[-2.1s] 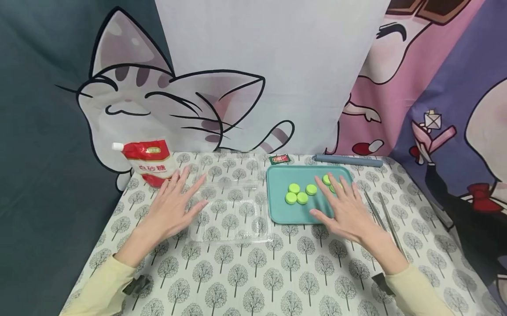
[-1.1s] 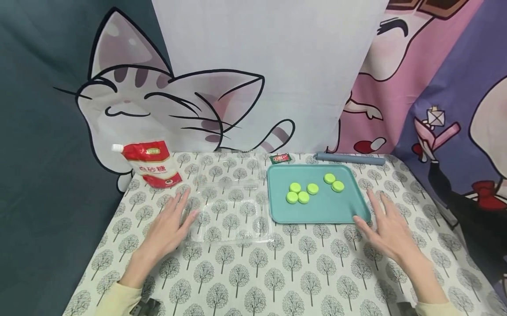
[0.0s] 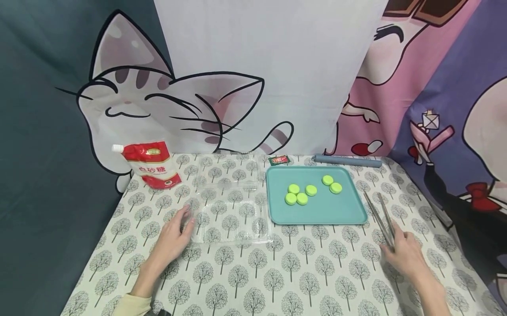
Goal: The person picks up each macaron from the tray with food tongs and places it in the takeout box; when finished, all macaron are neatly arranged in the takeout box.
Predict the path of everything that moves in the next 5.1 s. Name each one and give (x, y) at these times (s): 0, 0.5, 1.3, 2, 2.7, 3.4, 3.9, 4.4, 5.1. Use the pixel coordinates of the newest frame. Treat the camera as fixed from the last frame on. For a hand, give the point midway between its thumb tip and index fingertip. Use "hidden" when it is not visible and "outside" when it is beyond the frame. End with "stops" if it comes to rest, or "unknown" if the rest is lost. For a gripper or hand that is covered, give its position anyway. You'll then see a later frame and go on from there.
metal food tongs: (386, 225) (386, 224) (374, 215) (359, 212) (359, 210) (341, 203) (303, 201) (265, 200) (245, 206)
green macaron: (335, 188) (335, 188) (335, 188) (335, 188) (336, 185) (313, 175) (274, 177) (235, 185) (215, 199)
right hand: (392, 234) (399, 236) (388, 230) (371, 225) (373, 225) (354, 218) (319, 212) (280, 209) (256, 210)

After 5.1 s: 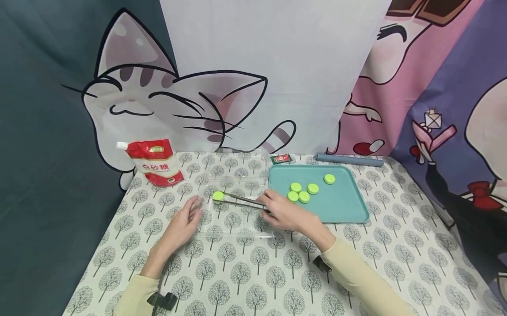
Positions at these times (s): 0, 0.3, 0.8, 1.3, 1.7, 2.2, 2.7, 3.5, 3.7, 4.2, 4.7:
metal food tongs: (248, 203) (246, 203) (247, 201) (267, 195) (295, 191) (330, 190) (351, 198) (352, 200) (352, 200) (352, 196) (336, 192)
green macaron: (330, 179) (330, 179) (330, 179) (330, 179) (330, 179) (330, 179) (330, 179) (329, 179) (329, 178) (326, 170) (307, 165)
right hand: (259, 208) (255, 209) (260, 207) (281, 204) (308, 203) (342, 203) (363, 210) (365, 212) (365, 213) (364, 211) (348, 207)

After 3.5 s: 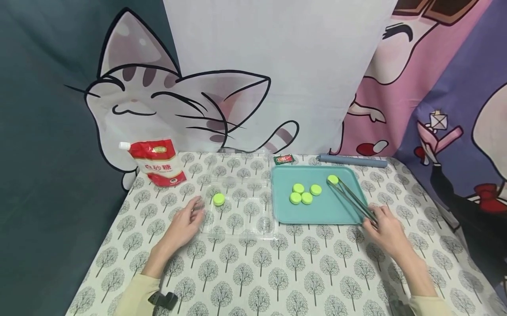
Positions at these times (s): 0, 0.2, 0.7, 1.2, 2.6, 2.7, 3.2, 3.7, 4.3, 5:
metal food tongs: (356, 202) (356, 201) (356, 198) (340, 193) (273, 206) (272, 206) (265, 207) (262, 207) (274, 201) (313, 198)
green macaron: (333, 180) (333, 179) (330, 171) (310, 166) (242, 191) (241, 193) (235, 197) (232, 199) stops
right hand: (368, 214) (369, 215) (368, 213) (352, 208) (288, 215) (286, 216) (278, 215) (274, 213) (288, 209) (328, 210)

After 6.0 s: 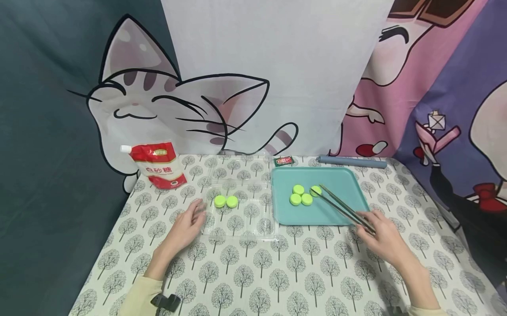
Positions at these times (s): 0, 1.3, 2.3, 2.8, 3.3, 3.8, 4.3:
metal food tongs: (345, 210) (348, 206) (311, 197) (283, 204) (275, 206) stops
green macaron: (316, 190) (317, 183) (277, 174) (251, 189) (244, 197) (244, 200) (244, 202)
right hand: (359, 222) (360, 220) (324, 208) (299, 213) (288, 213) (284, 213) (288, 213)

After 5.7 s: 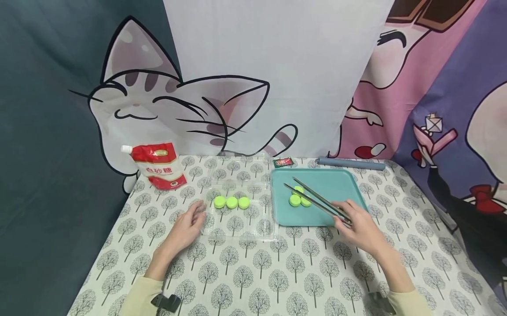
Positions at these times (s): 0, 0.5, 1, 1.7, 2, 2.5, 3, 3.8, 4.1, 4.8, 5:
metal food tongs: (321, 202) (327, 208) (326, 207) (327, 203) (323, 199) (304, 199) (289, 206) (283, 208) (282, 207) (293, 203) (303, 202)
green macaron: (298, 190) (298, 190) (298, 190) (298, 184) (293, 178) (270, 181) (258, 195) (256, 200) stops
right hand: (334, 212) (340, 217) (337, 214) (337, 211) (335, 208) (316, 210) (302, 213) (293, 213) (294, 213) (308, 212) (318, 212)

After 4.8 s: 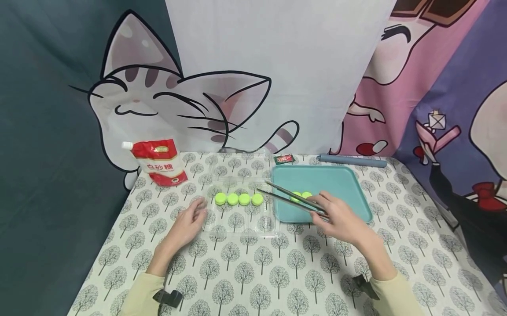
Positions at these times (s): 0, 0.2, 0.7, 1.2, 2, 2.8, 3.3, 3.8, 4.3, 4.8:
metal food tongs: (295, 200) (305, 199) (319, 204) (321, 210) (320, 212) (311, 198) (288, 197) (262, 202) (250, 209) (246, 214)
green macaron: (295, 197) (295, 197) (295, 197) (295, 197) (295, 198) (279, 177) (257, 181) (232, 192) (221, 203) (217, 208)
right hand: (309, 209) (320, 209) (334, 214) (335, 220) (333, 223) (323, 209) (302, 207) (275, 210) (263, 213) (257, 216)

